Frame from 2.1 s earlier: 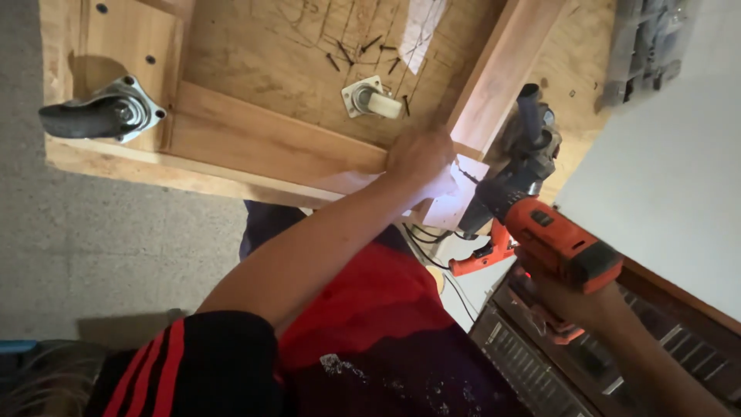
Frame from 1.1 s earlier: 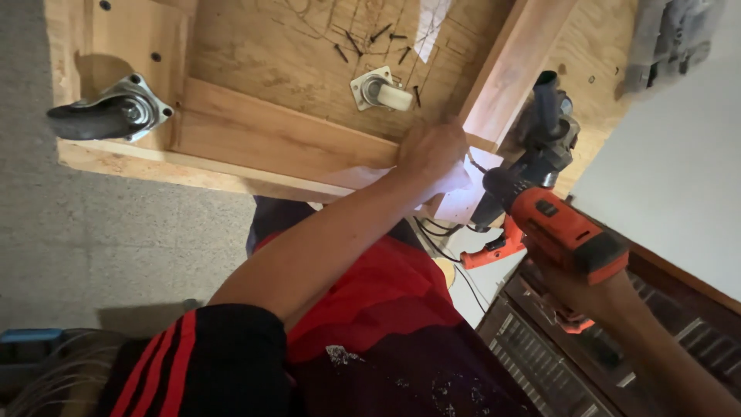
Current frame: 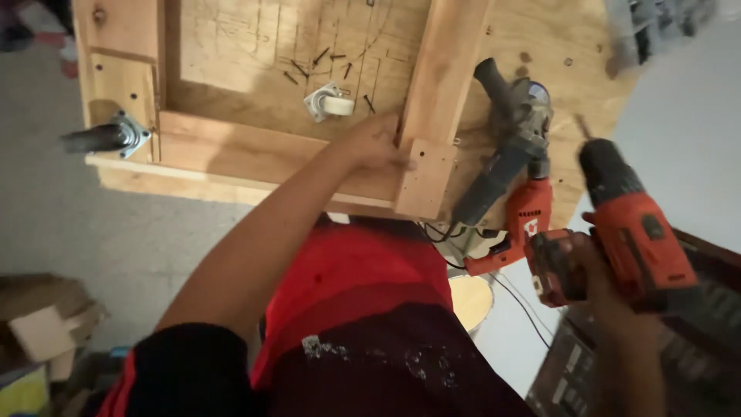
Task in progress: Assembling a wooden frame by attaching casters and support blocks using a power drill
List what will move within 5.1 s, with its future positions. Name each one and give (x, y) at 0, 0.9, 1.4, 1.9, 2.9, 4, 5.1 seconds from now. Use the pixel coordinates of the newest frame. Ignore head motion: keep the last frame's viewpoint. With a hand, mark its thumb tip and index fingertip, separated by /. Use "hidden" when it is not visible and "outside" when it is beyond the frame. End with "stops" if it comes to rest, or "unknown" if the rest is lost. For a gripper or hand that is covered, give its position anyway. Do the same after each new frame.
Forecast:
orange and black cordless drill: (619, 243) (687, 185) (643, 152) (649, 165) stops
white swivel caster: (329, 103) (329, 103) (329, 103) (400, 157) (434, 222) (433, 195) (432, 198)
left hand: (416, 170)/(419, 129) (442, 211)/(465, 185) (380, 157)/(380, 144) (399, 163)/(401, 144) (427, 218)/(438, 205) (429, 220)/(430, 182) (427, 219)/(430, 188)
right hand: (574, 241)/(573, 242) (690, 167)/(674, 161) (651, 139)/(632, 129) (585, 218)/(614, 220) (444, 223)/(453, 200) (441, 201)/(449, 186) (446, 193)/(445, 187)

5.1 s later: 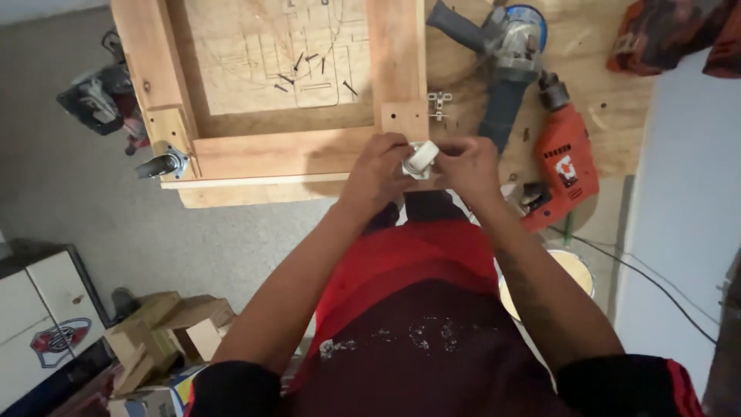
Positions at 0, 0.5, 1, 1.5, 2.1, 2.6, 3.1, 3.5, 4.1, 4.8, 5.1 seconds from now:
left hand: (420, 180)/(412, 149) (422, 184)/(416, 151) (416, 182)/(417, 143) (420, 183)/(415, 141) (426, 178)/(425, 144) (352, 111)/(354, 101) (350, 98)/(351, 94) (345, 96)/(351, 91) (420, 183)/(414, 154) (426, 182)/(416, 149) (428, 179)/(411, 155)
right hand: (431, 149)/(433, 145) (432, 161)/(433, 155) (426, 166)/(433, 154) (424, 165)/(431, 157) (428, 169)/(433, 161) (436, 173)/(441, 160) (434, 172)/(438, 154) (434, 174)/(436, 160) (430, 167)/(439, 153) stops

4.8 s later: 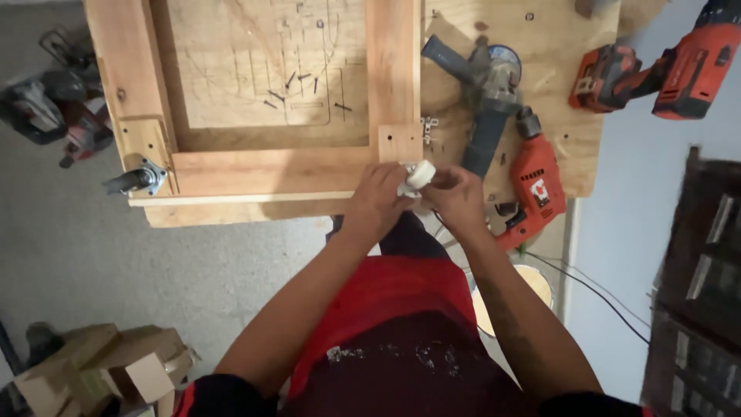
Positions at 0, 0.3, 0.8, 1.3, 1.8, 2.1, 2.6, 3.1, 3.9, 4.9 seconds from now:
orange corded drill: (536, 183) (536, 183) (536, 184) (555, 214) (564, 298) (511, 267) (484, 248) (469, 237) (452, 233) (682, 236)
left hand: (413, 201)/(405, 169) (418, 198)/(402, 175) (408, 204)/(396, 184) (411, 207)/(398, 187) (400, 203)/(396, 187) (404, 198)/(404, 174) (403, 197)/(403, 172) (399, 190)/(405, 176) (398, 189)/(408, 169) (409, 191)/(406, 184)
right hand: (419, 187)/(426, 173) (419, 187)/(428, 171) (531, 205)/(554, 219) (562, 242)/(541, 250) (584, 377)/(617, 311) (533, 321)/(557, 254) (512, 303)/(522, 225) (489, 287)/(510, 209) (488, 286)/(497, 206) outside

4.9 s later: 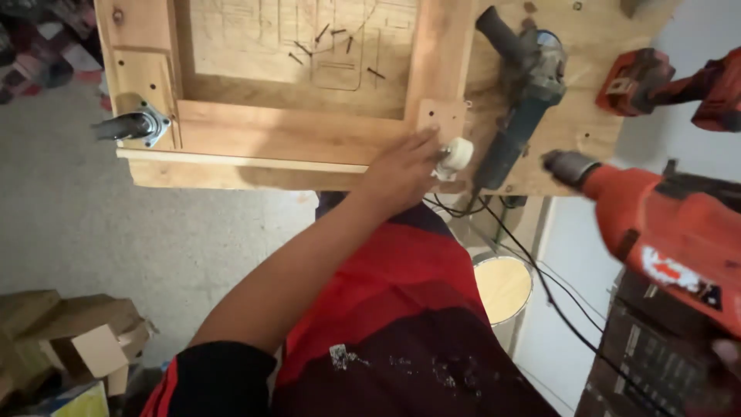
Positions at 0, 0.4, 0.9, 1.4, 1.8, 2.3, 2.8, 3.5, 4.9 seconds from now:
orange and black cordless drill: (685, 89) (685, 89) (685, 89) (685, 89) (671, 81) (711, 177) (555, 239) (543, 222) (531, 218)
orange corded drill: (671, 237) (672, 217) (586, 172) (580, 162) stops
black screw: (376, 73) (376, 73) (364, 73) (403, 126) (443, 180) hidden hidden hidden (436, 170)
left hand: (440, 170)/(437, 162) (436, 175)/(434, 155) (356, 68)/(350, 62) (428, 194)/(428, 192) (447, 181)/(448, 178) (458, 180)/(446, 183) (455, 178)/(451, 178) (438, 176)/(433, 127) (442, 181)/(429, 126)
right hand: (740, 336)/(717, 326) (654, 264)/(667, 235) (579, 210)/(569, 203) (551, 206)/(548, 228) (641, 98)/(679, 83) (713, 88)/(671, 99) (523, 249)/(551, 272) (540, 250)/(494, 206) (517, 234)/(508, 216)

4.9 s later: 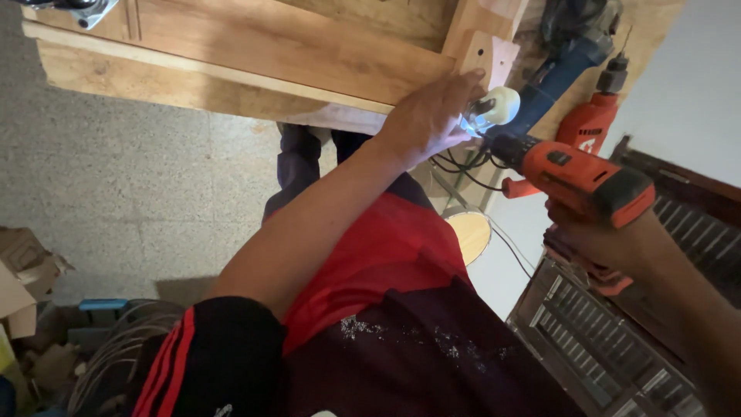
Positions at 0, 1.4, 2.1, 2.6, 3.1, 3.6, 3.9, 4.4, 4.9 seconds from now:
orange and black cordless drill: (579, 197) (702, 60) (710, 10) outside outside stops
orange corded drill: (586, 127) (586, 127) (586, 127) (586, 127) (560, 132) (679, 206) (690, 203) (661, 164) (630, 166)
white swivel caster: (492, 110) (490, 109) (495, 95) (496, 98) (486, 110) (483, 113) stops
left hand: (471, 142)/(482, 78) (470, 128)/(502, 93) (499, 97)/(491, 76) (501, 95)/(490, 77) (485, 118)/(486, 93) (482, 133)/(478, 110) (472, 127)/(477, 118) (478, 140)/(480, 123) (472, 141)/(480, 126)
right hand: (557, 211)/(551, 191) (723, 43)/(707, 65) outside outside (553, 157)/(537, 145) (644, 256)/(636, 224) (698, 257)/(725, 210) (691, 223)/(716, 139) (664, 232)/(704, 134)

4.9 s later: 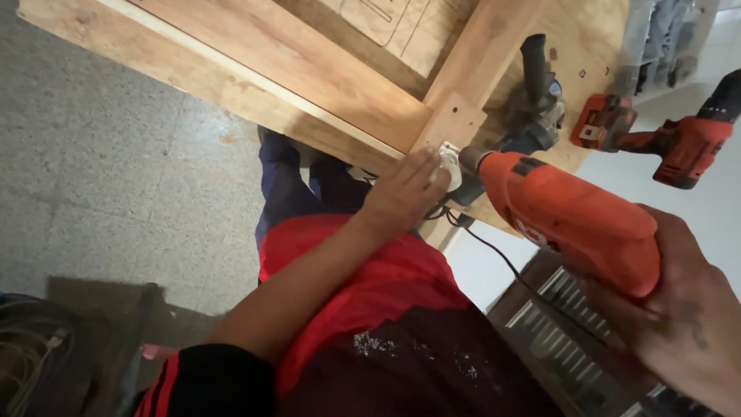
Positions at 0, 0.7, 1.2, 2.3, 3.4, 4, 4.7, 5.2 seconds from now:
orange corded drill: (565, 220) (548, 217) (594, 222) (569, 219) (554, 269) (527, 260) (525, 254) (602, 310)
left hand: (437, 184)/(446, 173) (437, 187)/(445, 176) (435, 184)/(444, 174) (442, 186)/(440, 165) (487, 155)/(476, 161) (452, 150)/(477, 159) (453, 140)/(494, 159) (441, 74)/(456, 73)
right hand: (587, 286)/(621, 210) (580, 280)/(594, 198) (619, 280)/(641, 201) (612, 277)/(600, 197) (575, 331)/(592, 259) (560, 338)/(577, 253) (552, 330)/(572, 256) (573, 346)/(567, 328)

